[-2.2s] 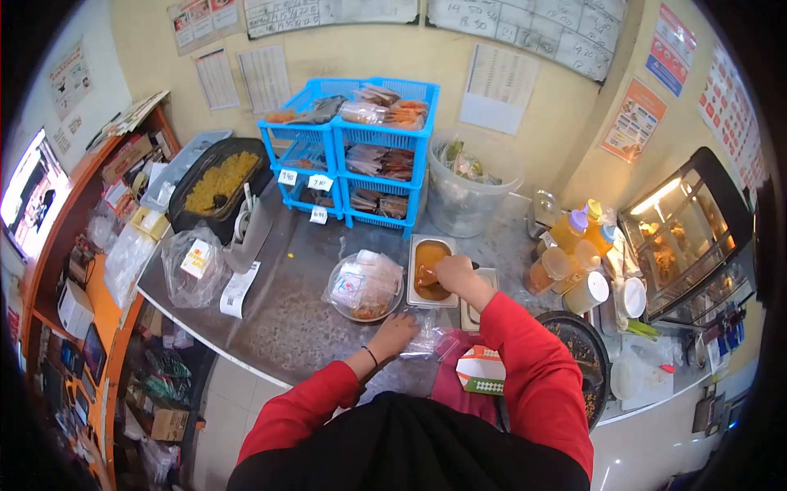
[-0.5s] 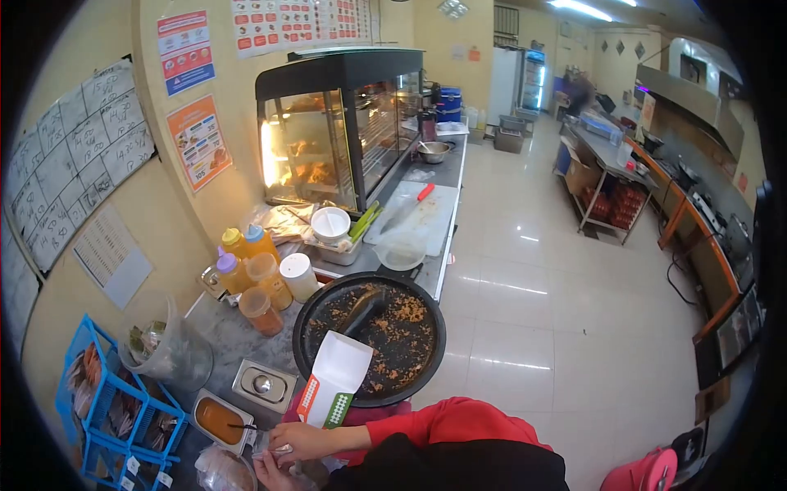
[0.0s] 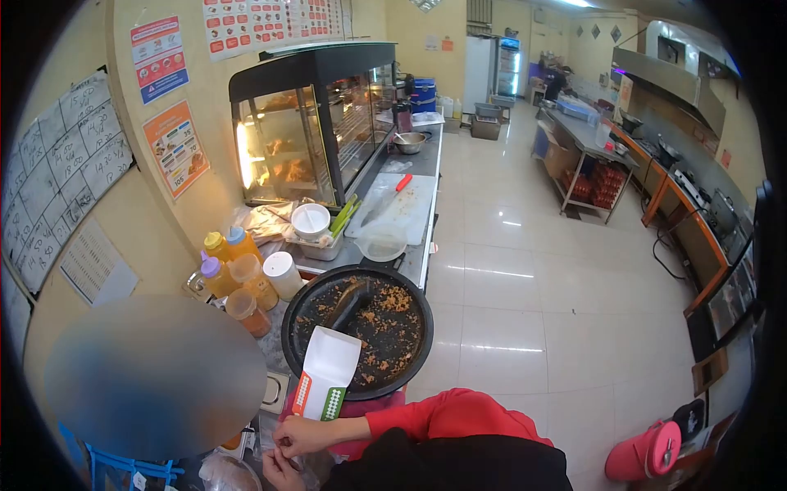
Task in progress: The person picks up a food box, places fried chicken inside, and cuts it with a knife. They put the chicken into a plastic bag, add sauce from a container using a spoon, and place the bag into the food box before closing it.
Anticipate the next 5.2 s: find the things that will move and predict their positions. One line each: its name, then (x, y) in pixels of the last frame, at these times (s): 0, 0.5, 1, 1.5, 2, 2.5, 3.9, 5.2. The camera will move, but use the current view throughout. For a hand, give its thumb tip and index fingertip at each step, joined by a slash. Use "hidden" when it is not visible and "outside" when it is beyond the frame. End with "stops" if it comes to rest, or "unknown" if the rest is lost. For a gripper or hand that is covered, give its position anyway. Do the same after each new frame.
black-handled sauce ladle: (248, 428) (248, 428) (248, 428) (248, 428) (248, 428) (248, 428) (231, 424) (227, 413)
small clear plastic sauce bag: hidden hidden hidden hidden hidden hidden outside (223, 444)
bunch of small clear plastic bags: (280, 452) (280, 450) (276, 449) (260, 434) (266, 444) (272, 454) (262, 468) (262, 468)
left hand: (278, 450)/(283, 455) (278, 448)/(282, 452) (281, 450)/(278, 449) (265, 446)/(261, 442) (278, 458)/(272, 456) (295, 487)/(286, 484) outside (224, 449)/(223, 447)
right hand: (282, 453)/(285, 447) (284, 453)/(288, 446) (283, 442)/(290, 435) (267, 429)/(271, 435) (275, 442)/(269, 434) (314, 486)/(300, 486) (234, 401)/(236, 394) (241, 388)/(245, 386)

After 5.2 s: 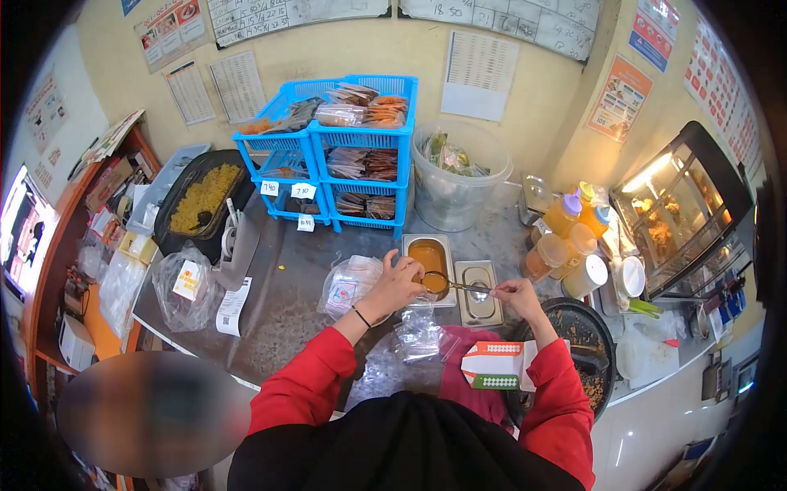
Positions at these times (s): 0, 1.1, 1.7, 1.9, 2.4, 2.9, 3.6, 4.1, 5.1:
small clear plastic sauce bag: (424, 291) (418, 286) (417, 284) (417, 287) (417, 295) (399, 322) (389, 327) (394, 333) (378, 353)
left hand: (418, 294)/(422, 293) (420, 289)/(416, 289) (412, 294)/(413, 290) (413, 296)/(412, 291) (409, 305)/(411, 298) (386, 316)/(385, 303) (384, 314)/(391, 312) (390, 321)/(397, 319) (365, 350)/(372, 348)
right hand: (493, 293)/(495, 294) (498, 300)/(502, 294) (492, 288)/(500, 286) (472, 290)/(479, 287) (435, 295)/(425, 294) (407, 317)/(408, 316) (406, 321)/(408, 311) (408, 311)/(408, 306) (395, 350)/(395, 344)

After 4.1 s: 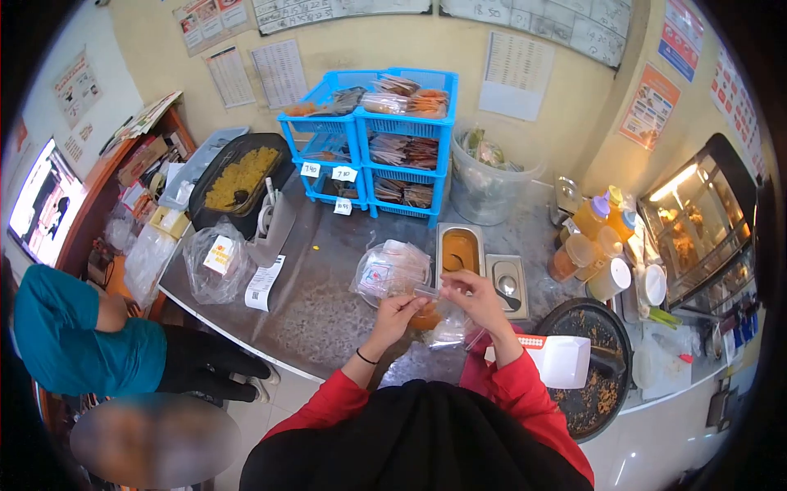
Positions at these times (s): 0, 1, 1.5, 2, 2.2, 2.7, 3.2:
small clear plastic sauce bag: (425, 314) (407, 334) (384, 319) stops
bunch of small clear plastic bags: (449, 330) (449, 330) (444, 320) (458, 321) (464, 317) (478, 312) (462, 326)
left hand: (423, 301)/(429, 300) (396, 328)/(402, 328) (374, 303)/(368, 297) (449, 340)/(437, 315) (457, 338)/(453, 319) (463, 330)/(455, 300) (462, 319)/(458, 325)
right hand: (442, 291)/(442, 287) (425, 331)/(425, 325) (440, 341)/(441, 333) (466, 308)/(464, 307) (473, 303)/(472, 303) (500, 293)/(499, 294) (478, 331)/(491, 309)

